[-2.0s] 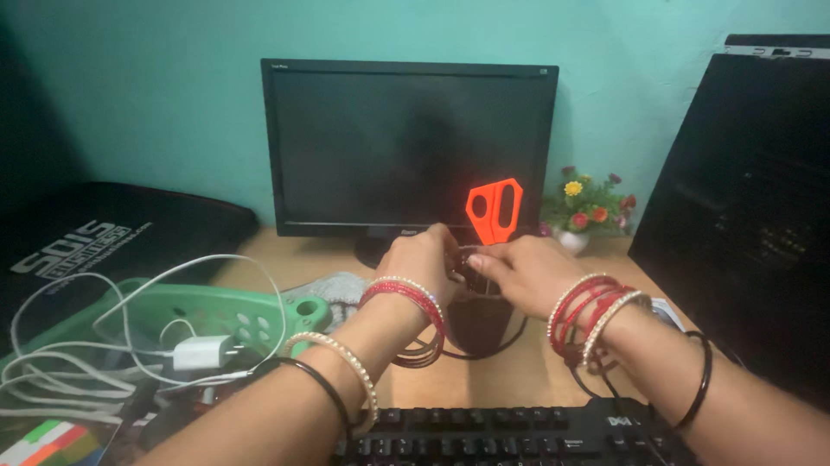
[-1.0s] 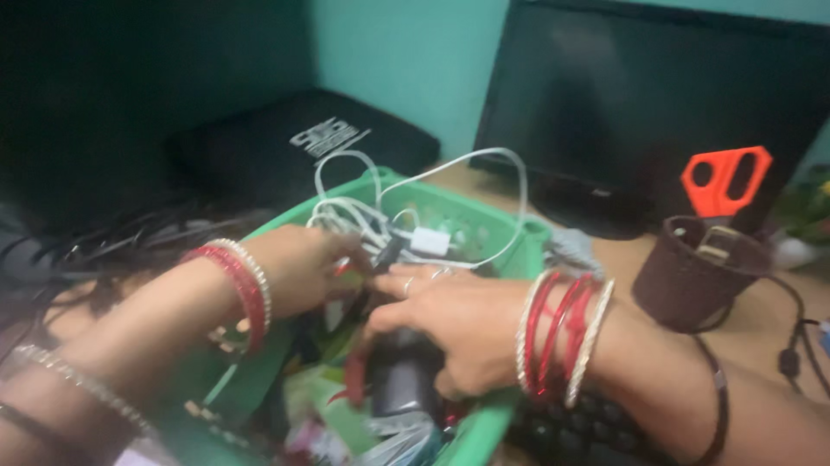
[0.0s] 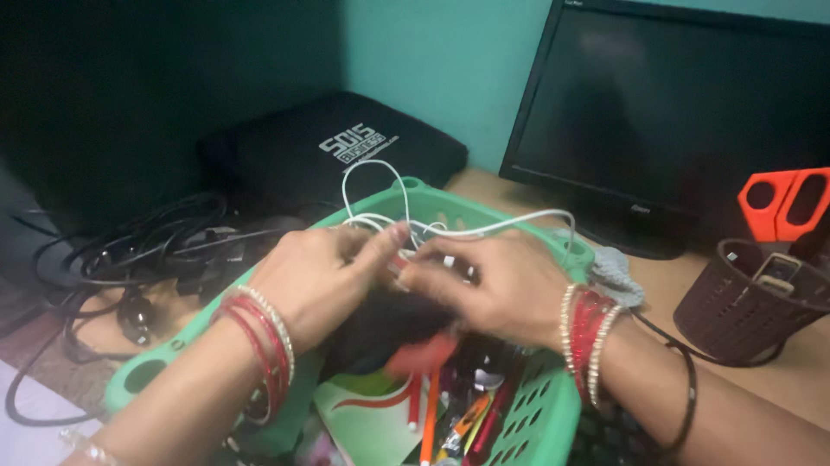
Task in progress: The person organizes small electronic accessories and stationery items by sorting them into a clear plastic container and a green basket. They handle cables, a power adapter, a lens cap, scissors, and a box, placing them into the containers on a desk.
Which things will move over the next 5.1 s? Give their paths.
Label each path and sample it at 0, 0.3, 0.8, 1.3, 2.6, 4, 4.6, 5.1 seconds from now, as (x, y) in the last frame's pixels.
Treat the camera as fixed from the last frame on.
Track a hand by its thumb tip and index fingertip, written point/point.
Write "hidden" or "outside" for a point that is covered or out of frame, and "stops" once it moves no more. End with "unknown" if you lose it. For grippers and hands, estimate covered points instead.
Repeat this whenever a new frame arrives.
dark sunglasses: (482, 373) (482, 373) (482, 373) (482, 373) (422, 244) (353, 220) (353, 217) outside
black smartphone: (383, 330) (396, 380) (367, 352) (336, 321) (379, 359) stops
white charger with cable: (459, 258) (455, 263) (460, 268) (442, 276) (457, 278) (457, 278) (457, 278) hidden
red-strapped wristwatch: (421, 355) (420, 356) (379, 324) (330, 285) (330, 285) (330, 285) (330, 285) hidden
left hand: (395, 240)/(383, 251) (397, 318)/(412, 300) (453, 419)/(456, 377) (345, 267)/(312, 264) (401, 243)/(396, 213) (356, 199)/(317, 164) (300, 171)/(297, 174) outside
right hand: (418, 287)/(423, 268) (447, 240)/(459, 223) (449, 272)/(455, 241) (442, 259)/(445, 250) (462, 179)/(441, 147) (397, 274)/(387, 239) (422, 196)/(404, 194) (6, 317)/outside

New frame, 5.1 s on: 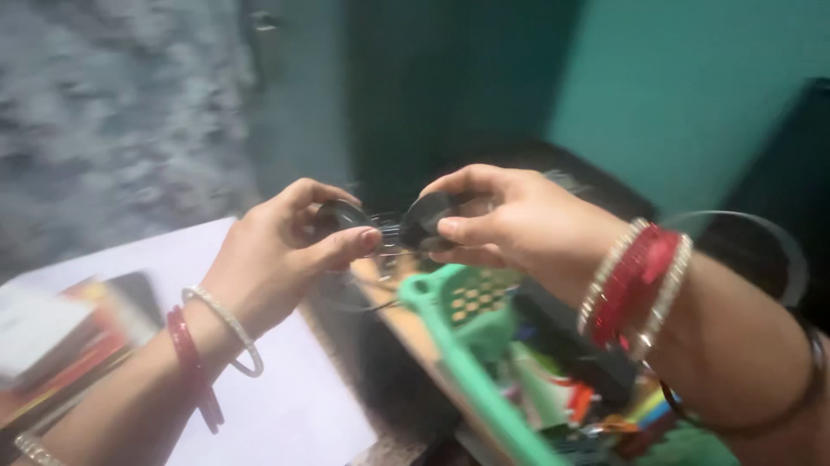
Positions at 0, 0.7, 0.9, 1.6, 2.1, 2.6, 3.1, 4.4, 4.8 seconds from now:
dark sunglasses: (385, 228) (140, 406) (125, 407) (67, 446) (69, 460) outside hidden hidden hidden
black smartphone: (571, 343) hidden hidden hidden hidden hidden hidden (638, 336) (620, 288)
left hand: (371, 233)/(351, 211) outside/(39, 411) outside/(36, 434) outside/(39, 439) outside/(84, 446) outside/(51, 430) (32, 420)/(40, 360) (633, 350)/(659, 298) (625, 318)/(644, 247)
right hand: (443, 217)/(425, 204) (167, 399)/(172, 386) (169, 410)/(180, 400) (67, 439)/(87, 413) (43, 463)/(51, 454) outside/(96, 430) (108, 419)/(99, 352) (732, 364)/(721, 338) (668, 316)/(653, 264)

